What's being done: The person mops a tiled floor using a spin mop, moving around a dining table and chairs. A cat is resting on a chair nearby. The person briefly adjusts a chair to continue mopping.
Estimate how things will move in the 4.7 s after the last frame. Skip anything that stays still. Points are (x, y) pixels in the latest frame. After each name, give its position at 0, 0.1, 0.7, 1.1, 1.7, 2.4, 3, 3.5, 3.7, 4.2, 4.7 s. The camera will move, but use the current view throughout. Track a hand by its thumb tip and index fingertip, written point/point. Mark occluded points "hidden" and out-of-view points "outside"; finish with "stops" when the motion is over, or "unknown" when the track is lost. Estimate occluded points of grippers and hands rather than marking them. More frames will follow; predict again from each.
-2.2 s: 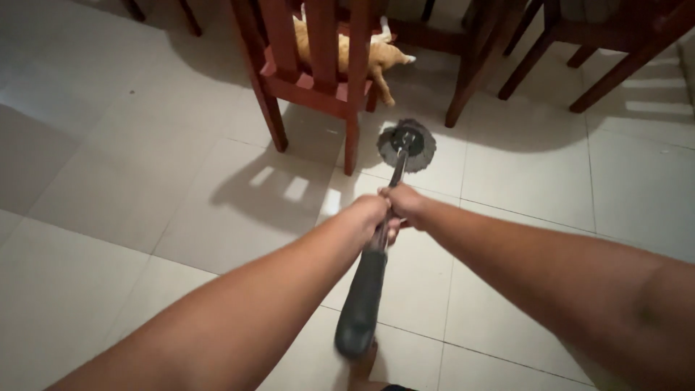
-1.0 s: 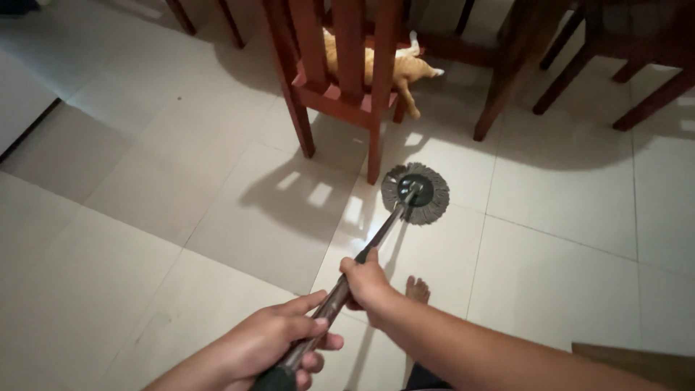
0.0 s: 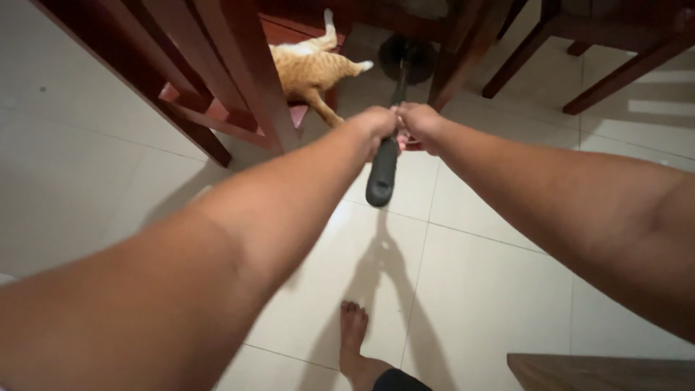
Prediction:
spin mop with metal pole and black grip: (397, 106) (398, 111) (345, 253) (335, 268) (363, 126) (401, 233) (404, 167) (402, 78) (393, 84) (423, 151) (413, 124)
left hand: (399, 115)/(405, 126) (400, 132)/(405, 141) (329, 310)/(345, 304) (309, 386)/(307, 336) (363, 173)/(362, 155) (426, 309)/(412, 281) (429, 213)/(433, 200) (414, 85)/(430, 87) (412, 102)/(424, 102) (473, 194)/(456, 185) (467, 157)/(449, 151)
right hand: (393, 110)/(391, 115) (390, 124)/(388, 130) (327, 277)/(356, 244) (321, 292)/(350, 256) (354, 155)/(356, 146) (398, 260)/(397, 252) (405, 195)/(405, 191) (403, 104)/(405, 104) (399, 116)/(399, 114) (430, 181)/(427, 176) (425, 154)/(422, 150)

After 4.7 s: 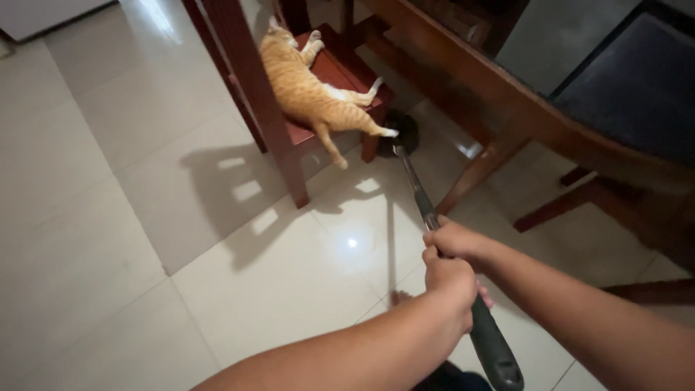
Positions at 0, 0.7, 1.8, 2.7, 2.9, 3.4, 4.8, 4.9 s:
spin mop with metal pole and black grip: (425, 206) (433, 104) (362, 300) (408, 180) (418, 174) (333, 220) (276, 320) (256, 330)
left hand: (450, 261)/(441, 248) (446, 112)/(432, 109) (314, 380)/(320, 357) (382, 209)/(382, 206) (385, 204)/(387, 205) (300, 240)/(306, 232) (219, 351)/(226, 371) (175, 379)/(193, 383)
right hand: (423, 239)/(424, 234) (430, 129)/(431, 128) (315, 320)/(306, 337) (382, 190)/(373, 200) (389, 180)/(407, 187) (352, 234)/(342, 210) (272, 336)/(296, 296) (245, 354)/(269, 312)

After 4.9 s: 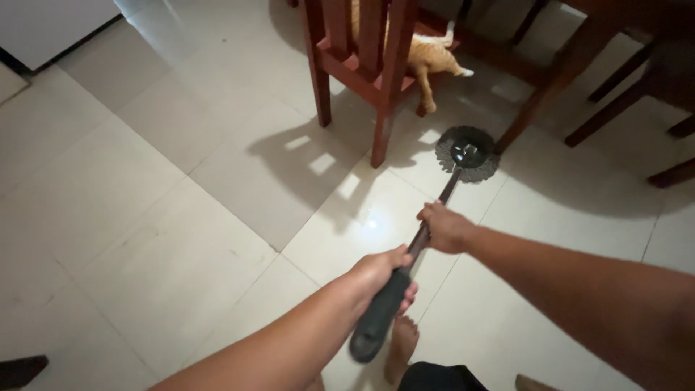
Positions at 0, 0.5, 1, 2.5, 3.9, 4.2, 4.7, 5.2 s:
spin mop with metal pole and black grip: (431, 217) (314, 276) (382, 250) (193, 310) (215, 349) (97, 337) (245, 236) (356, 180)
left hand: (402, 250)/(408, 256) (185, 329)/(222, 314) (290, 279)/(310, 277) outside/(62, 316) (56, 385)/(119, 367) outside (163, 277)/(182, 281) (331, 195)/(330, 208)
right hand: (417, 245)/(421, 215) (272, 307)/(292, 288) (342, 275)/(357, 258) (141, 321)/(167, 304) (188, 355)/(198, 343) (46, 361)/(69, 342) (229, 265)/(240, 246) (345, 205)/(363, 176)

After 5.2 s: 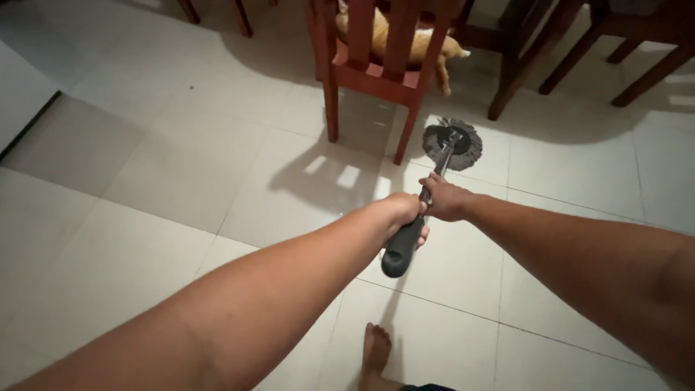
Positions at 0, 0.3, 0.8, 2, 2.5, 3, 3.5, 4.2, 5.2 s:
spin mop with metal pole and black grip: (431, 185) (418, 187) (288, 274) (346, 134) (310, 169) (178, 286) (202, 229) (229, 137) (202, 109)
left hand: (422, 204)/(424, 216) (396, 216)/(399, 227) (205, 332)/(230, 322) (337, 145)/(341, 152) (286, 198)/(297, 200) (89, 390)/(119, 365) (151, 304)/(175, 285) (214, 160)/(220, 174) (167, 146)/(182, 145)
right hand: (420, 211)/(423, 180) (397, 226)/(404, 193) (255, 319)/(265, 286) (339, 162)/(344, 135) (301, 207)/(306, 171) (129, 361)/(149, 314) (194, 282)/(194, 253) (224, 176)/(229, 144) (182, 151)/(189, 128)

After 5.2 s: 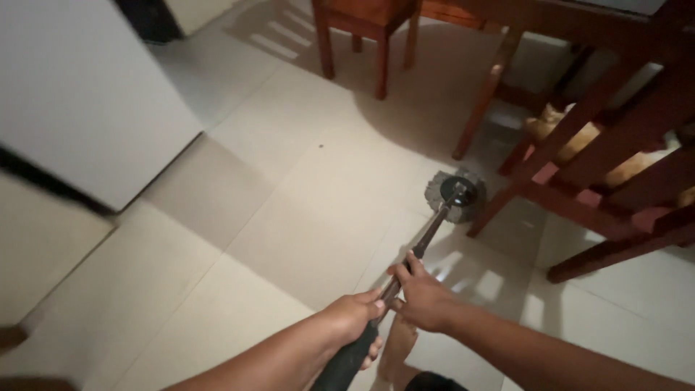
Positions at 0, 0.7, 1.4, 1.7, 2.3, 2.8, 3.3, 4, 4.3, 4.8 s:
spin mop with metal pole and black grip: (414, 256) (439, 232) (416, 192) (473, 116) (606, 40) (634, 35) (635, 35) (635, 32) (642, 31) (639, 25)
red-brown wooden slat-back chair: (603, 147) (603, 147) (603, 147) (603, 147) (603, 147) (603, 147) (683, 132) (685, 134) (686, 145) (671, 174)
left hand: (379, 303)/(380, 290) (409, 283)/(408, 271) (381, 183)/(389, 205) outside/(508, 39) outside outside outside outside outside (693, 21)/(679, 6)
right hand: (388, 306)/(390, 270) (420, 276)/(417, 250) (388, 214)/(388, 193) (442, 123)/(437, 115) outside outside outside outside outside outside

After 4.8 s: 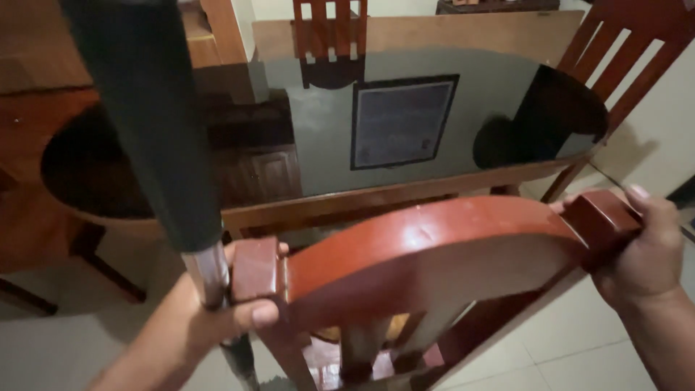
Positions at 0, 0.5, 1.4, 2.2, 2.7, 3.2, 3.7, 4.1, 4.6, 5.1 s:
spin mop with metal pole and black grip: (226, 320) (215, 292) (253, 263) (252, 225) (256, 241) (258, 256) (228, 310) (238, 364) outside outside
red-brown wooden slat-back chair: (402, 320) (413, 324) (410, 285) (389, 245) (387, 249) (390, 245) (393, 240) (389, 235) stops
left hand: (272, 304)/(269, 251) (277, 307)/(272, 256) (295, 229)/(288, 216) (289, 169)/(280, 159) (291, 178)/(279, 162) (295, 168)/(290, 163) (253, 211)/(253, 197) (273, 250)/(283, 251) (297, 369)/outside outside
right hand: (635, 188)/(573, 194) (626, 193)/(584, 198) (600, 147)/(561, 149) (560, 119)/(527, 117) (558, 117)/(530, 116) (559, 115)/(531, 120) (550, 133)/(535, 139) (532, 183)/(521, 183) (632, 280)/(589, 261) outside

